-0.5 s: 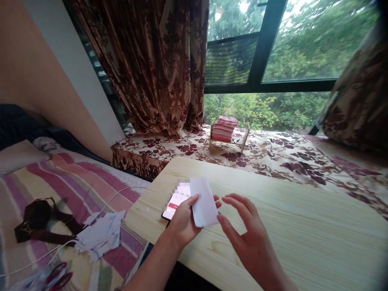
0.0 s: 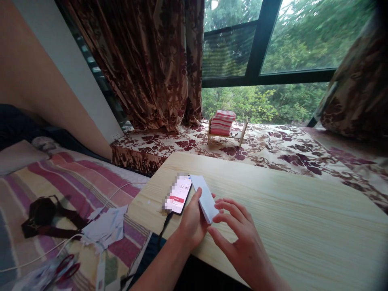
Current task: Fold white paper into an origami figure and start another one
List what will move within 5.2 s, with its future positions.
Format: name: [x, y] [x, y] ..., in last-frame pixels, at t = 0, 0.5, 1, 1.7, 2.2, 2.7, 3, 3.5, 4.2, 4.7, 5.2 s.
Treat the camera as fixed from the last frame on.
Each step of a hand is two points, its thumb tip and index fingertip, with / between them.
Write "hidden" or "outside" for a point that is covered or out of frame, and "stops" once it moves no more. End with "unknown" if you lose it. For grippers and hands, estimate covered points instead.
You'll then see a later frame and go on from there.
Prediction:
stack of white paper strips: [205, 199] [205, 198] [205, 197] [175, 156] [177, 167] stops
white lined paper sheet: hidden hidden hidden [230, 187] [259, 196] [250, 230] [247, 234] [246, 236] [246, 243] [252, 222] [246, 222]
left hand: [199, 188]/[215, 194] [200, 189]/[212, 192] [201, 189]/[210, 188] [179, 161]/[181, 162] [208, 180]/[208, 178] [250, 226]/[250, 231] [246, 228]/[248, 233] [244, 228]/[243, 225] [245, 221]/[246, 241] [236, 222]/[231, 219] [243, 220]/[243, 229]
right hand: [213, 225]/[214, 225] [213, 222]/[212, 214] [210, 218]/[209, 210] [244, 200]/[240, 199] [267, 214]/[265, 214] [256, 231]/[246, 226] [248, 228]/[238, 222] [247, 229]/[238, 225] [255, 237]/[249, 243] [266, 226]/[258, 225] [263, 235]/[256, 219]

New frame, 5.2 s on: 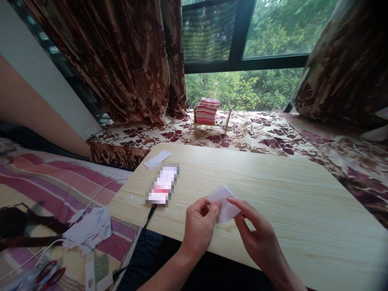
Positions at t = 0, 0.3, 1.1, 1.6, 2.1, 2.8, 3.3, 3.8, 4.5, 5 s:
white lined paper sheet: [224, 205] [227, 221] [229, 225] [230, 228] [232, 229] [231, 228] [230, 231] [233, 231] [228, 226] [228, 222]
left hand: [221, 203]/[222, 211] [226, 219]/[226, 229] [225, 217]/[221, 223] [227, 218]/[221, 201] [231, 220]/[233, 228] [227, 219]/[223, 236] [225, 218]/[216, 234] [228, 220]/[224, 237] [226, 216]/[226, 235] [226, 212]/[223, 228]
right hand: [239, 213]/[233, 200] [239, 219]/[234, 216] [235, 216]/[233, 222] [236, 217]/[234, 218] [236, 215]/[235, 218] [235, 214]/[235, 216] [232, 213]/[232, 214] [232, 213]/[231, 215] [233, 236]/[226, 238] [232, 219]/[225, 219]

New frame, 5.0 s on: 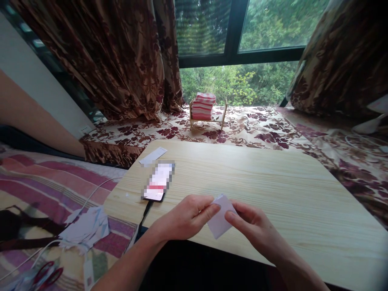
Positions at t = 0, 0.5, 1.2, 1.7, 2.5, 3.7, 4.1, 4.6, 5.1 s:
white lined paper sheet: [221, 216] [223, 216] [224, 203] [222, 203] [226, 202] [227, 201] [226, 204] [259, 199] [239, 196]
left hand: [218, 206]/[216, 222] [222, 212]/[217, 221] [220, 214]/[215, 228] [218, 213]/[217, 226] [209, 208]/[206, 219] [210, 210]/[206, 220] [223, 214]/[218, 225] [249, 204]/[242, 214] [240, 209]/[237, 218]
right hand: [225, 213]/[219, 213] [224, 199]/[222, 206] [229, 202]/[225, 200] [221, 216]/[217, 219] [229, 212]/[224, 215] [226, 210]/[223, 217] [223, 215]/[220, 221] [279, 215]/[277, 222] [240, 209]/[234, 215]

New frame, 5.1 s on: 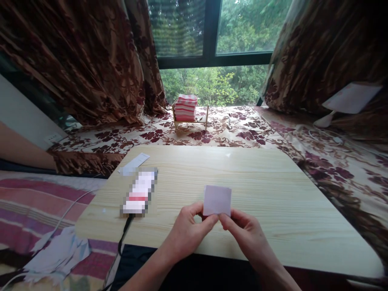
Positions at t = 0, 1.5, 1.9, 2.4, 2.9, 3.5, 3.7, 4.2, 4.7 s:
white lined paper sheet: [217, 201] [219, 213] [219, 215] [219, 212] [219, 210] [218, 207] [218, 205] [219, 209] [216, 200]
left hand: [218, 214]/[216, 224] [213, 210]/[217, 220] [210, 212]/[216, 220] [215, 213]/[226, 216] [215, 210]/[226, 216] [212, 205]/[219, 209] [212, 204]/[220, 217] [216, 196]/[222, 214] [215, 196]/[220, 202]
right hand: [218, 215]/[214, 220] [220, 209]/[213, 205] [223, 215]/[215, 216] [225, 215]/[214, 216] [226, 215]/[213, 214] [227, 203]/[221, 202] [231, 194]/[221, 202] [220, 200]/[220, 210] [219, 205]/[214, 204]

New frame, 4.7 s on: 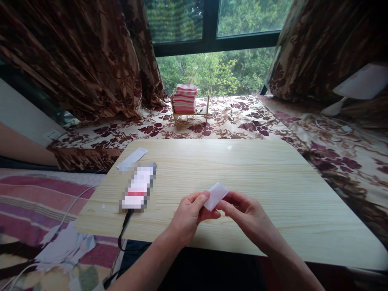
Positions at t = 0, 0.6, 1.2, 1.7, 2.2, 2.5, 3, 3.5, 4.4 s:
white lined paper sheet: [215, 196] [217, 198] [222, 201] [226, 200] [219, 208] [219, 211] [221, 207] [241, 201] [222, 211]
left hand: [213, 192]/[219, 198] [214, 195]/[220, 199] [217, 201]/[223, 208] [201, 195]/[202, 203] [214, 202]/[215, 212] [209, 203]/[208, 213] [215, 200]/[215, 209] [200, 193]/[202, 202] [209, 203]/[211, 212]
right hand: [218, 202]/[213, 200] [223, 193]/[217, 196] [219, 199]/[218, 201] [231, 196]/[231, 203] [222, 202]/[223, 211] [227, 202]/[229, 212] [221, 203]/[220, 205] [237, 199]/[237, 206] [238, 195]/[235, 196]

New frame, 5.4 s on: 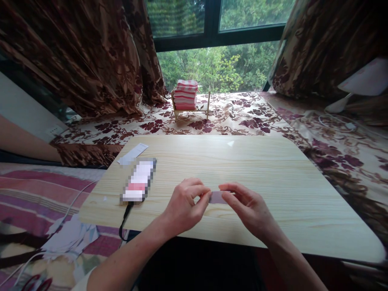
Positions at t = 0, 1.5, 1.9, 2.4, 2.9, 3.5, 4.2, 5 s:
white lined paper sheet: [218, 197] [215, 196] [218, 199] [220, 207] [212, 195] [215, 200] [217, 197] [216, 195]
left hand: [209, 192]/[211, 203] [208, 193]/[207, 204] [210, 196]/[209, 202] [214, 197]/[210, 211] [201, 189]/[201, 203] [209, 191]/[210, 202] [220, 205]/[222, 199] [215, 202]/[221, 198]
right hand: [227, 192]/[222, 191] [219, 192]/[217, 197] [223, 194]/[223, 202] [217, 196]/[218, 207] [232, 188]/[228, 189] [221, 195]/[217, 196] [222, 205]/[218, 191] [227, 193]/[217, 191]

